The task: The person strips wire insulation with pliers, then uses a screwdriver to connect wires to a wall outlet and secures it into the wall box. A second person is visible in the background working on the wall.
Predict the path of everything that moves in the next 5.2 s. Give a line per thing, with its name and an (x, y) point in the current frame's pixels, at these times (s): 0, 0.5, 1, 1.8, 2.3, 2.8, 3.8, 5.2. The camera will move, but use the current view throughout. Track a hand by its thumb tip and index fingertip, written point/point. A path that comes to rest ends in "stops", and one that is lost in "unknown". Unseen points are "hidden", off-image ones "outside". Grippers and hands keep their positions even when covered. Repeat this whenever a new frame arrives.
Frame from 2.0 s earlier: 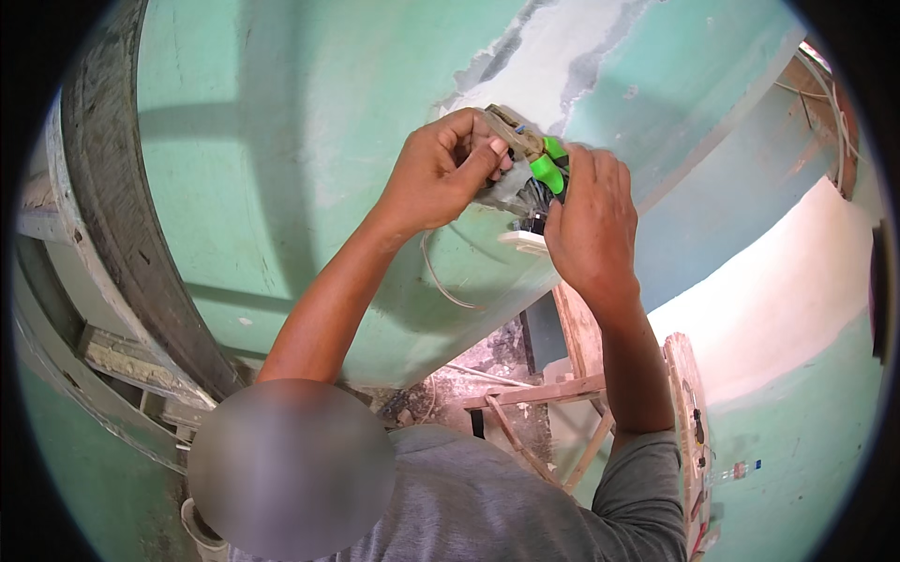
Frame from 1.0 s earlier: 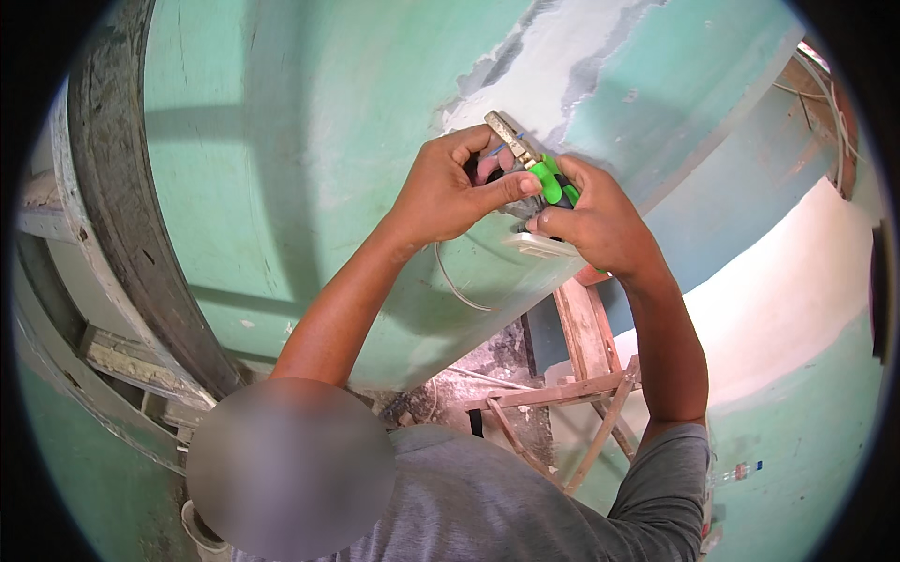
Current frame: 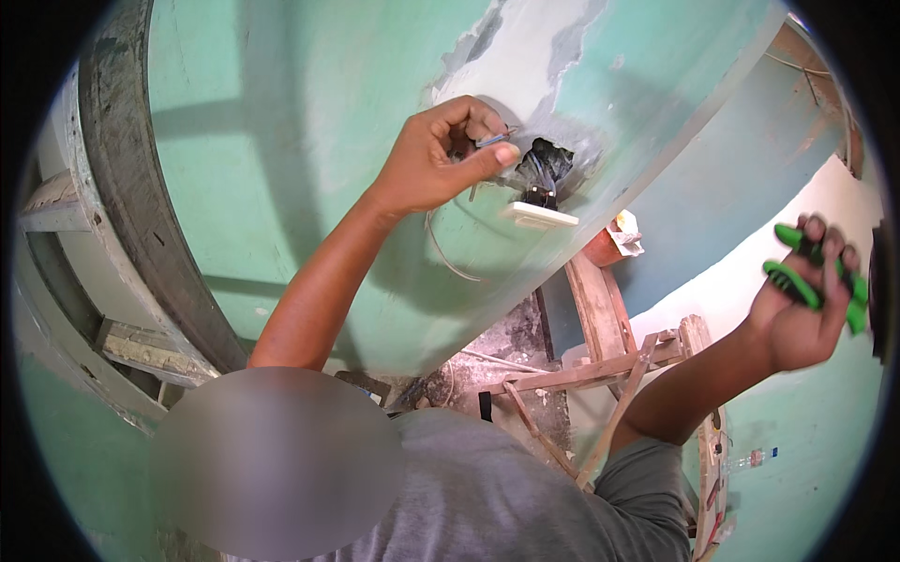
green-handled pliers: (832, 274) (581, 372) (539, 397) (644, 230) (586, 164) (578, 158) (558, 156) (552, 154)
blue wire: (491, 140) (503, 101) stops
left hand: (503, 148)/(491, 146) (466, 192)/(489, 171) (464, 181)/(496, 166) (518, 119)/(505, 109) (503, 142)/(507, 128) (501, 145)/(502, 109) (497, 144)/(504, 126) (513, 136)/(507, 136)
right hand: (831, 275)/(839, 249) (586, 364)/(578, 361) (521, 422)/(514, 404) (633, 273)/(639, 217) (602, 207)/(610, 148) (605, 192)/(602, 146) (580, 198)/(590, 148) (564, 191)/(577, 155)

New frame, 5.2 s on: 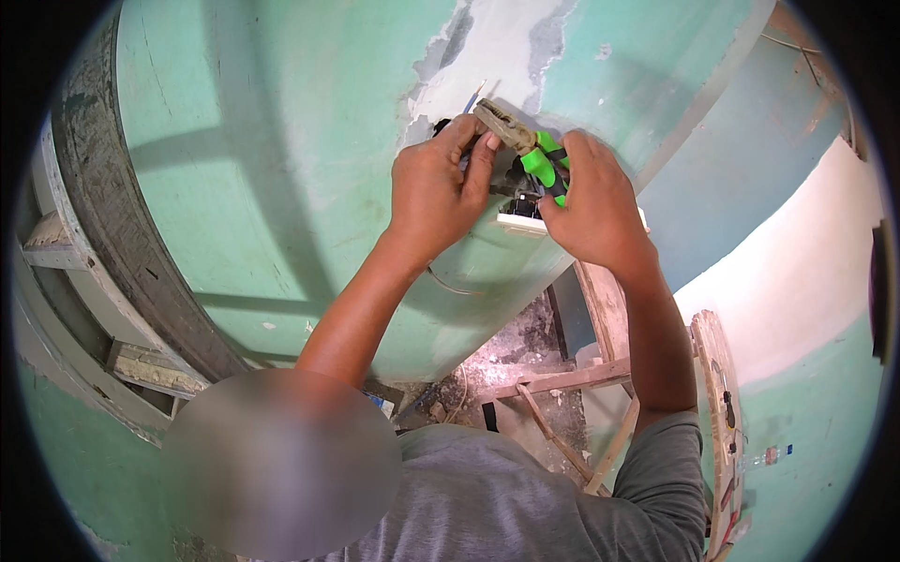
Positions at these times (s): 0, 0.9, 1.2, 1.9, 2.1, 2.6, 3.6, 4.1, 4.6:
green-handled pliers: (537, 155) (534, 162) (530, 162) (718, 140) (779, 222) (561, 370) (524, 374) (529, 331) (466, 343)
short grey wire: (482, 121) (494, 133) (487, 134) (471, 151) (475, 145) (484, 152) stops
long grey wire: (437, 278) (437, 278) (437, 278) (437, 278) (437, 278) (437, 278) (437, 278) (445, 261) (431, 235)
short grey wire: hidden hidden hidden hidden hidden (413, 202) (424, 193) (426, 211) (447, 215)
left hand: (491, 140)/(486, 140) (525, 180)/(492, 143) (529, 181)/(480, 156) (512, 159)/(447, 171) (512, 160)/(461, 165) (377, 202)/(377, 186) (413, 181)/(426, 164) (405, 205)/(418, 191) (438, 226)/(450, 204)
right hand: (552, 192)/(564, 154) (540, 213)/(519, 175) (531, 213)/(520, 175) (679, 135)/(696, 124) (739, 225)/(757, 197) (553, 377)/(546, 367) (491, 388)/(499, 375) (472, 331)/(484, 315) (404, 354)/(411, 333)

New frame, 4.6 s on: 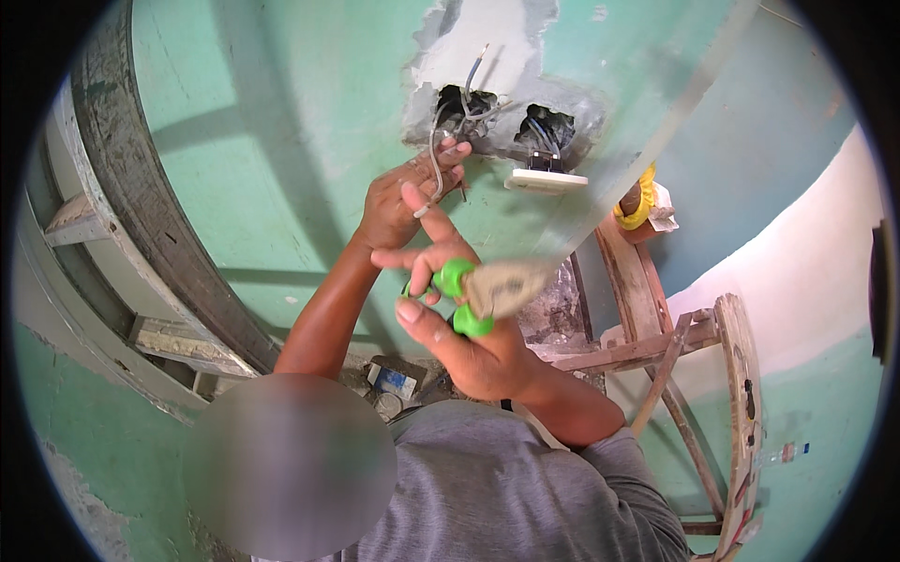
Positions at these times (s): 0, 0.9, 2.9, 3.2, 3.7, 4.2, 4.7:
green-handled pliers: (468, 296) (476, 274) (480, 216) (478, 211) (493, 203) (498, 204) (489, 204)
short grey wire: (460, 181) (477, 185) (479, 160) (475, 154) (486, 157) (487, 161) (481, 165)
left hand: (452, 193)/(462, 170) (454, 179)/(477, 174) (472, 160)/(479, 154) (472, 157)/(475, 150) (471, 159)/(476, 152) (468, 167)/(483, 155) (468, 169)/(478, 157)
right hand: (405, 306)/(412, 285) (456, 296)/(446, 280) (456, 230)/(476, 201) (460, 225)/(480, 197) (458, 219)/(477, 196) (464, 221)/(482, 197) (465, 219)/(488, 200)

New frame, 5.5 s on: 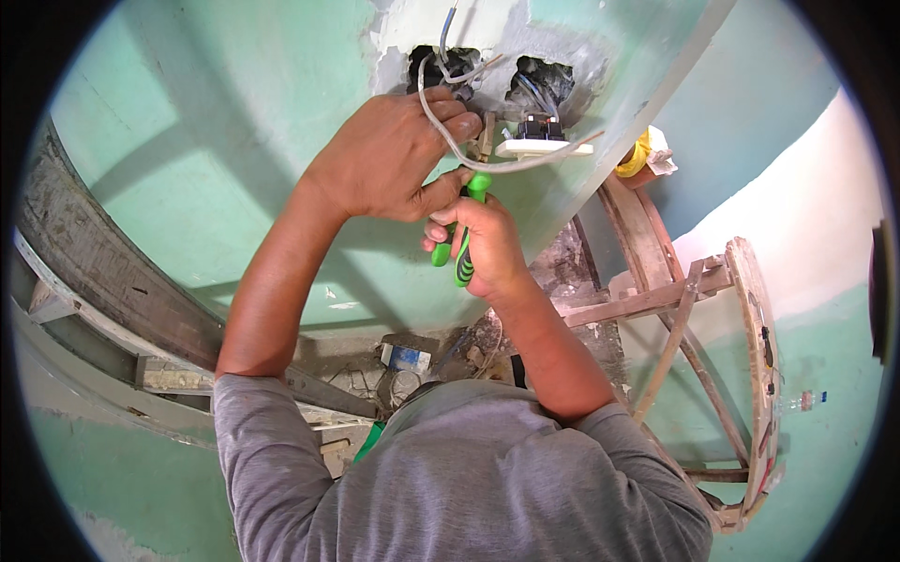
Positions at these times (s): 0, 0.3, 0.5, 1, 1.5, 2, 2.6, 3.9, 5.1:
green-handled pliers: (474, 190) (478, 176) (474, 165) (493, 160) (494, 164) (568, 178) (590, 298) (771, 414) hidden
short grey wire: hidden hidden hidden hidden hidden (452, 128) (439, 144) hidden hidden
left hand: (465, 179)/(463, 129) (469, 186)/(463, 125) (464, 176)/(435, 128) (484, 179)/(454, 125) (486, 188)/(441, 127) (490, 156)/(420, 129) (460, 162)/(452, 134) (476, 296)/(474, 283) (505, 318)/(504, 307)
right hand: (441, 211)/(441, 199) (440, 202)/(442, 179) (446, 197)/(458, 170) (457, 190)/(473, 172) (456, 193)/(474, 174) (495, 191)/(524, 182) (553, 313)/(569, 287) (762, 413)/(769, 423) (755, 405)/(768, 391)

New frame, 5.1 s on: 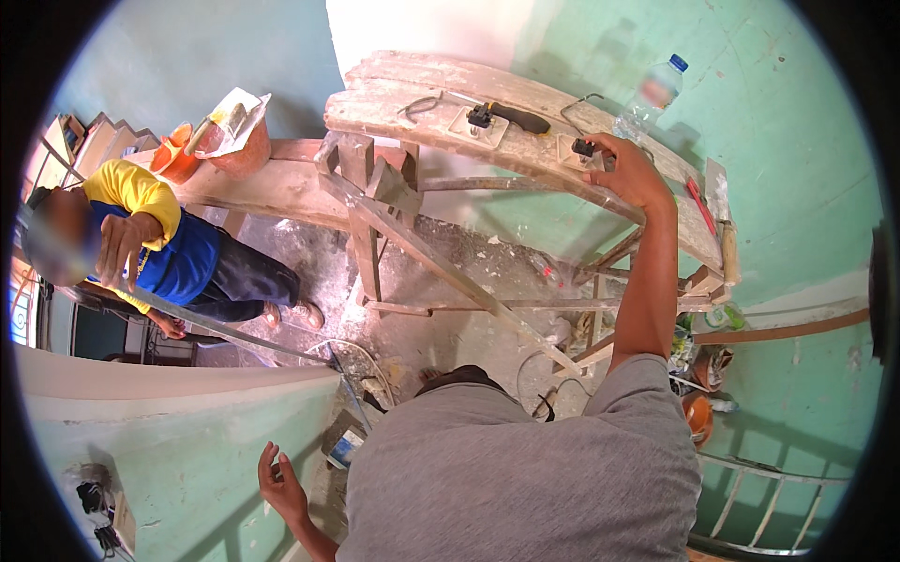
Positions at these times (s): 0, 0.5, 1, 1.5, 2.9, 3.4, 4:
white square light switch: (581, 153) (591, 145) (419, 232) (286, 417) (591, 153) (588, 156) (584, 161)
left hand: (281, 458)/(274, 449) (292, 449)/(286, 438) (300, 416)/(289, 398) (287, 441)/(261, 423) (288, 470)/(275, 454) (291, 453)/(278, 441) (292, 460)/(279, 448)
right hand: (589, 179)/(588, 141) (611, 161)/(605, 142) (462, 210)/(421, 221) (294, 376)/(284, 400) (587, 160)/(601, 133) (502, 141)/(521, 99) (476, 145)/(481, 100)

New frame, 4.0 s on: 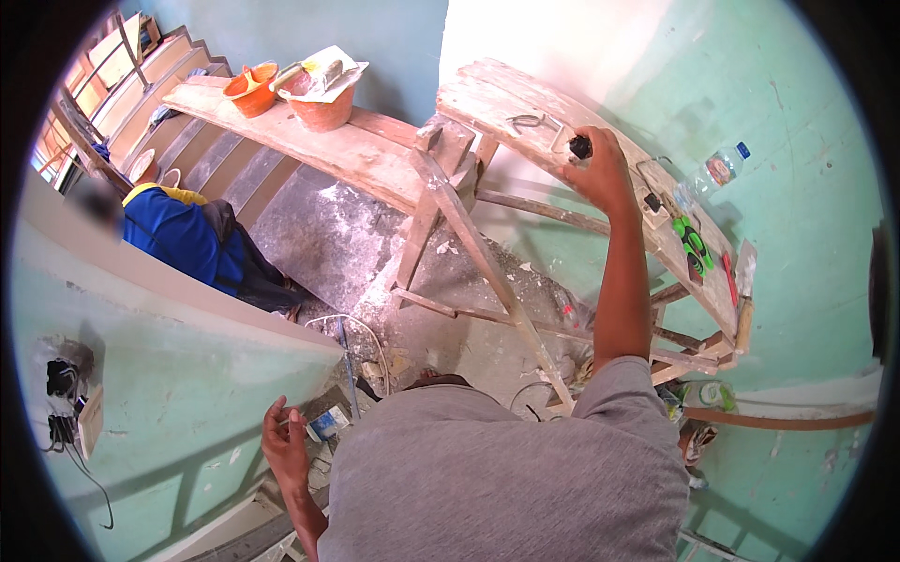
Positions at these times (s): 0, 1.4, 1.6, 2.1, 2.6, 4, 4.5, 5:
white square outlet with black terminal block: (575, 148) (301, 402) (307, 400) (327, 387) (264, 435) (230, 531) (241, 508) (248, 499)
grey and yellow screwdriver: (599, 156) (599, 156) (599, 156) (608, 152) (648, 141) (185, 530) (191, 514) (215, 477)
left hand: (294, 413)/(282, 398) (257, 412)/(277, 360) (277, 405)/(288, 358) (291, 381)/(325, 344) (235, 444)/(243, 400) (211, 548)/(201, 493) (220, 524)/(214, 472) (236, 516)/(226, 469)
right hand: (562, 170)/(577, 133) (348, 395)/(328, 353) (402, 319)/(396, 284) (611, 157)/(616, 155) (647, 140)/(660, 140) (174, 532)/(124, 485) (185, 514)/(133, 465) (217, 474)/(182, 429)

